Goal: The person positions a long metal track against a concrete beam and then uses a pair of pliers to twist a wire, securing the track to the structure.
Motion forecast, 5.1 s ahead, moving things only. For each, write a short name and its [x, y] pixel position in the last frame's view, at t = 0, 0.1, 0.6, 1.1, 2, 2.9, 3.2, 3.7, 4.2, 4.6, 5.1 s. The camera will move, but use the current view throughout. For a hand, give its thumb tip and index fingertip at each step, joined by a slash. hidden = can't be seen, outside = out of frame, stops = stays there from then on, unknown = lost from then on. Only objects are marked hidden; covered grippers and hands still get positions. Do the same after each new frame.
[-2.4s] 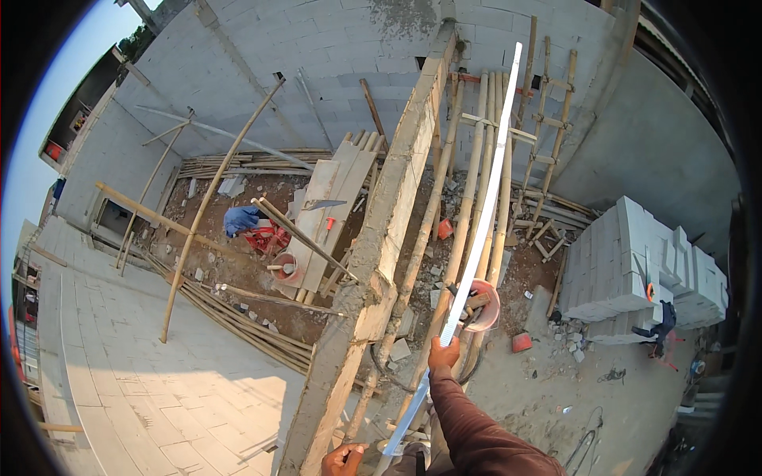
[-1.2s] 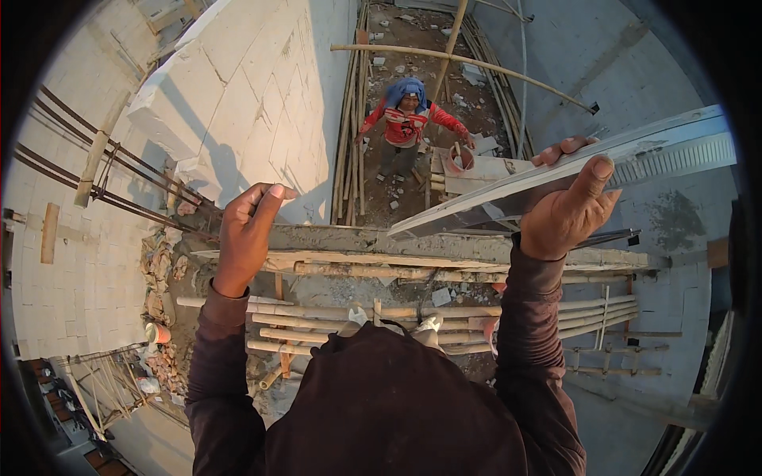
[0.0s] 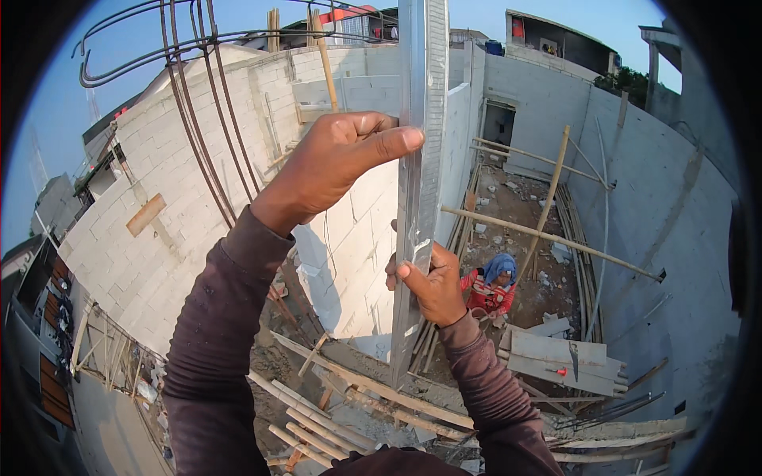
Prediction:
long silver metal track: [421, 155] [406, 117] [333, 39] [312, 62] [238, 40] [280, 270] [231, 243] [182, 299] [146, 228] [127, 158] [134, 160]
left hand: [417, 133]/[407, 144] [417, 156]/[410, 158] [380, 168]/[374, 174] [370, 169]/[357, 175] [300, 177]/[292, 187] [275, 241]/[259, 240] [252, 250]/[241, 252] [210, 287]/[206, 279] [232, 267]/[226, 271] [247, 282]/[219, 303] [241, 268]/[215, 291]
right hand: [396, 261]/[395, 250] [388, 269]/[393, 247] [371, 272]/[367, 272] [365, 269]/[357, 269] [330, 297]/[338, 260] [305, 332]/[311, 312] [294, 342]/[300, 324] [297, 371]/[303, 357] [298, 362]/[298, 338] [299, 364]/[303, 345] [299, 361]/[299, 349]

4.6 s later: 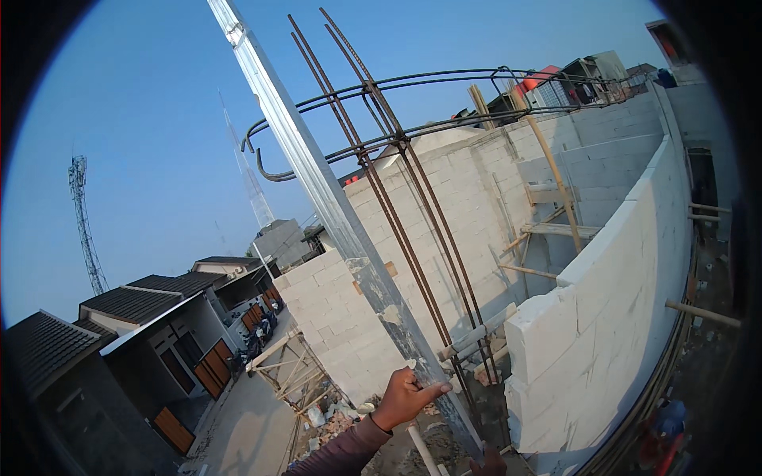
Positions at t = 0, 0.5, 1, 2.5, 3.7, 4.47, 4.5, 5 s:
long silver metal track: [348, 238] [355, 242] [374, 244] [410, 391] [416, 390] [425, 394] [426, 394] [408, 379]
left hand: [447, 385]/[412, 395] [445, 371]/[411, 384] [444, 367]/[415, 380] [377, 346]/[375, 324] [397, 327]/[386, 322] [391, 330]/[380, 325] [391, 330]/[380, 324] [370, 339]/[376, 314]

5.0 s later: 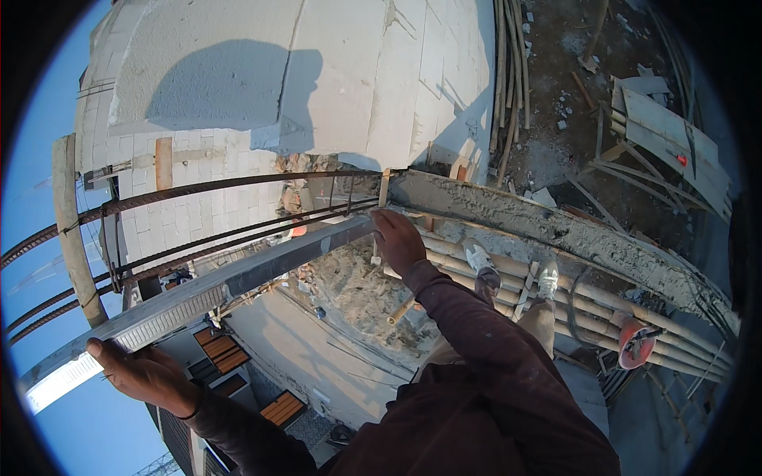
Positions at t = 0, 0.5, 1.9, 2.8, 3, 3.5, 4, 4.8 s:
long silver metal track: [179, 307] [117, 315] [106, 249] [90, 214] [97, 220] [78, 277] [78, 304] [85, 239]
thin tie wire: hidden hidden hidden hidden hidden hidden [239, 233] [189, 216]
left hand: [119, 339]/[88, 333] [118, 324]/[110, 313] [147, 271]/[147, 275] [147, 263]/[141, 260] [146, 264]/[143, 264] [140, 274]/[137, 273] [138, 281]/[135, 283] [152, 263]/[152, 263]
right hand: [379, 231]/[374, 211] [386, 229]/[385, 207] [243, 321]/[225, 294] [238, 287]/[236, 274] [244, 292]/[241, 282] [333, 292]/[331, 278] [249, 228]/[244, 237] [192, 228]/[199, 230]

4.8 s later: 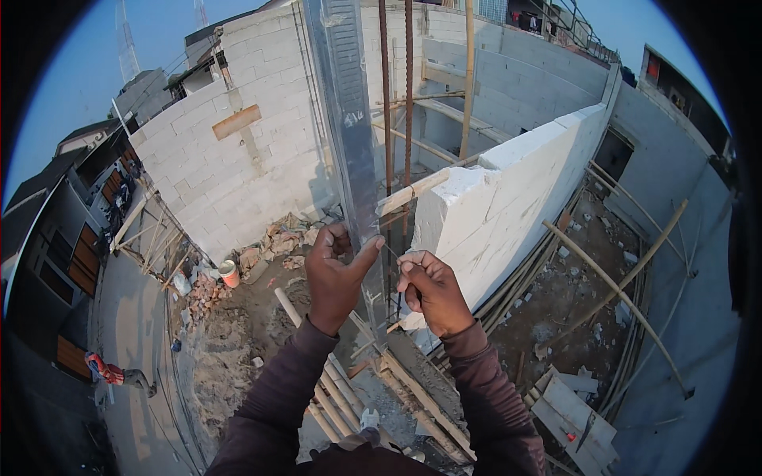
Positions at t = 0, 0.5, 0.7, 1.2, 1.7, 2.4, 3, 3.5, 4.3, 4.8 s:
long silver metal track: [354, 161] [380, 146] [386, 145] [386, 145] [380, 145] [378, 141] [379, 145] [387, 149] [404, 124] [405, 153]
thin tie wire: [411, 256] [400, 232] [409, 233] [411, 237] [393, 225] [410, 242] [397, 245] [376, 260] [383, 310] [387, 299]
left hand: [376, 240]/[360, 233] [383, 237]/[365, 228] [389, 235]/[369, 224] [390, 235]/[369, 223] [388, 234]/[359, 211] [388, 233]/[357, 200] [385, 237]/[359, 210] [390, 232]/[364, 205] [390, 239]/[377, 216] [388, 234]/[367, 204]
right hand: [408, 261]/[399, 262] [389, 236]/[385, 232] [395, 230]/[390, 226] [393, 230]/[386, 227] [390, 231]/[383, 228] [419, 250]/[415, 259] [403, 257]/[390, 250] [360, 276]/[365, 269] [366, 227]/[362, 215] [392, 254]/[390, 247]

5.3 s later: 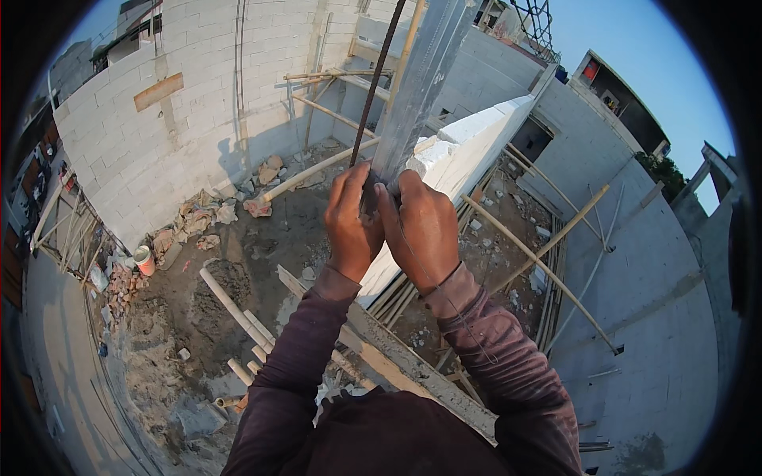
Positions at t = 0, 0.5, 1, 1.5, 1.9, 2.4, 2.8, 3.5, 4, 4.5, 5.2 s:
long silver metal track: [402, 129] [395, 135] [389, 146] [352, 129] [318, 110] [309, 164] stops
thin tie wire: [381, 190] [416, 197] [398, 190] [419, 192] [464, 317] [520, 325] stops
left hand: [383, 186]/[366, 159] [385, 194]/[360, 161] [382, 195]/[366, 162] [377, 188]/[356, 154] [360, 194]/[330, 150] [378, 311]/[363, 285] [457, 385]/[456, 373] [363, 409]/[364, 409] [383, 434]/[379, 424] [369, 404]/[365, 403] [401, 437]/[390, 436]
right hand: [387, 188]/[403, 194] [396, 190]/[380, 204] [409, 210]/[410, 202] [365, 187]/[372, 188] [370, 199]/[377, 197] [470, 289]/[471, 299] [481, 391]/[488, 377] [414, 411]/[412, 415] outside outside outside

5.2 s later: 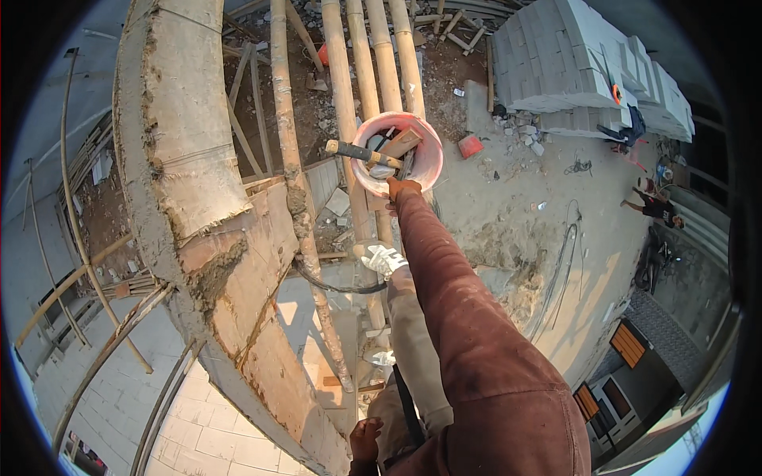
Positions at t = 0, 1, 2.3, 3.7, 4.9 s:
dark metal pliers: [405, 169] [326, 417] [370, 400] [346, 398] [399, 293]
left hand: [371, 416]/[378, 417] [329, 459]/[321, 432] [349, 458]/[348, 446] [381, 447]/[384, 441] [394, 410]/[395, 405]
right hand: [392, 174]/[398, 190] [376, 424]/[372, 414] [391, 409]/[401, 401] [359, 412]/[360, 387] [392, 302]/[401, 295]

